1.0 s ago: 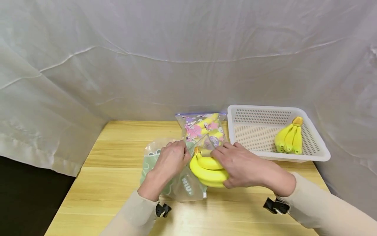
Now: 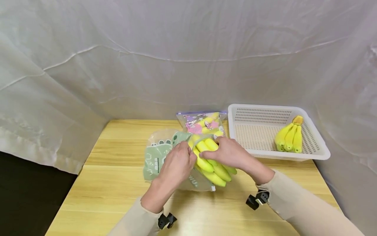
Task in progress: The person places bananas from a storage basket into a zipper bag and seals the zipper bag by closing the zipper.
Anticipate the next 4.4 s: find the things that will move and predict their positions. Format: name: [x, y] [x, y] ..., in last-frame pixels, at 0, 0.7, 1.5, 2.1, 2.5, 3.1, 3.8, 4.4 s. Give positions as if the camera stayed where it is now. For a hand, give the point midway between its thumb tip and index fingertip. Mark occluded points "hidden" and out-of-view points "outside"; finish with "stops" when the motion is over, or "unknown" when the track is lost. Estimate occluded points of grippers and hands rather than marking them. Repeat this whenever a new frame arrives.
clear zipper bag with green dinosaur print: [174, 159] [177, 145] [183, 148] [188, 143] [186, 140] [190, 148] [194, 152] [191, 157]
bunch of yellow bananas: [211, 161] [201, 153] [194, 155] [188, 146] [179, 154] [184, 167] [192, 175] [186, 173]
left hand: [192, 155] [193, 155] [183, 146] [169, 140] [163, 138] [171, 144] [169, 138] unknown
right hand: [209, 154] [201, 154] [200, 147] [211, 132] [212, 127] [214, 134] [225, 125] [231, 138]

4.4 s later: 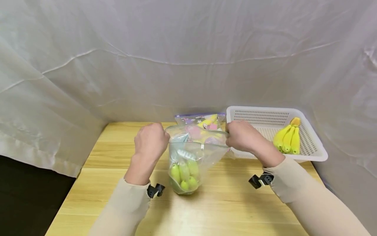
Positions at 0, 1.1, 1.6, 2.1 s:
clear zipper bag with green dinosaur print: [190, 159] [196, 158] [199, 160] [200, 159]
bunch of yellow bananas: [184, 175] [193, 179] [198, 180] [199, 180]
right hand: [229, 139] [226, 121] [225, 123] [230, 121]

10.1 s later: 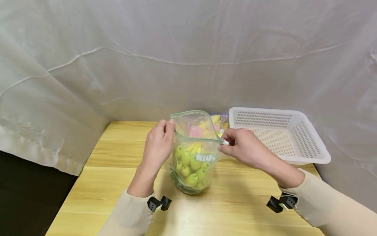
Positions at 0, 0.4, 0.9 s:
bunch of yellow bananas: [193, 178] [196, 178] [205, 177]
bunch of yellow bananas: [190, 157] [192, 158] [198, 158]
right hand: [222, 148] [225, 143] [237, 142]

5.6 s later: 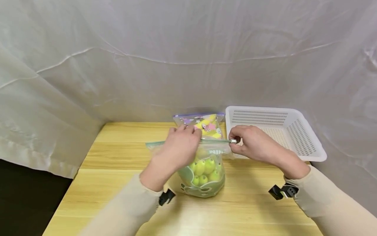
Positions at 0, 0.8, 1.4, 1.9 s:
bunch of yellow bananas: [203, 165] [208, 170] [209, 172] [207, 169]
left hand: [200, 140] [233, 140] [230, 142] [225, 140]

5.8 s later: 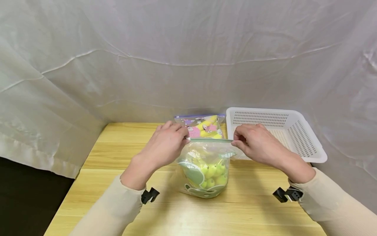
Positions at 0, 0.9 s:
left hand: [188, 141] [161, 139]

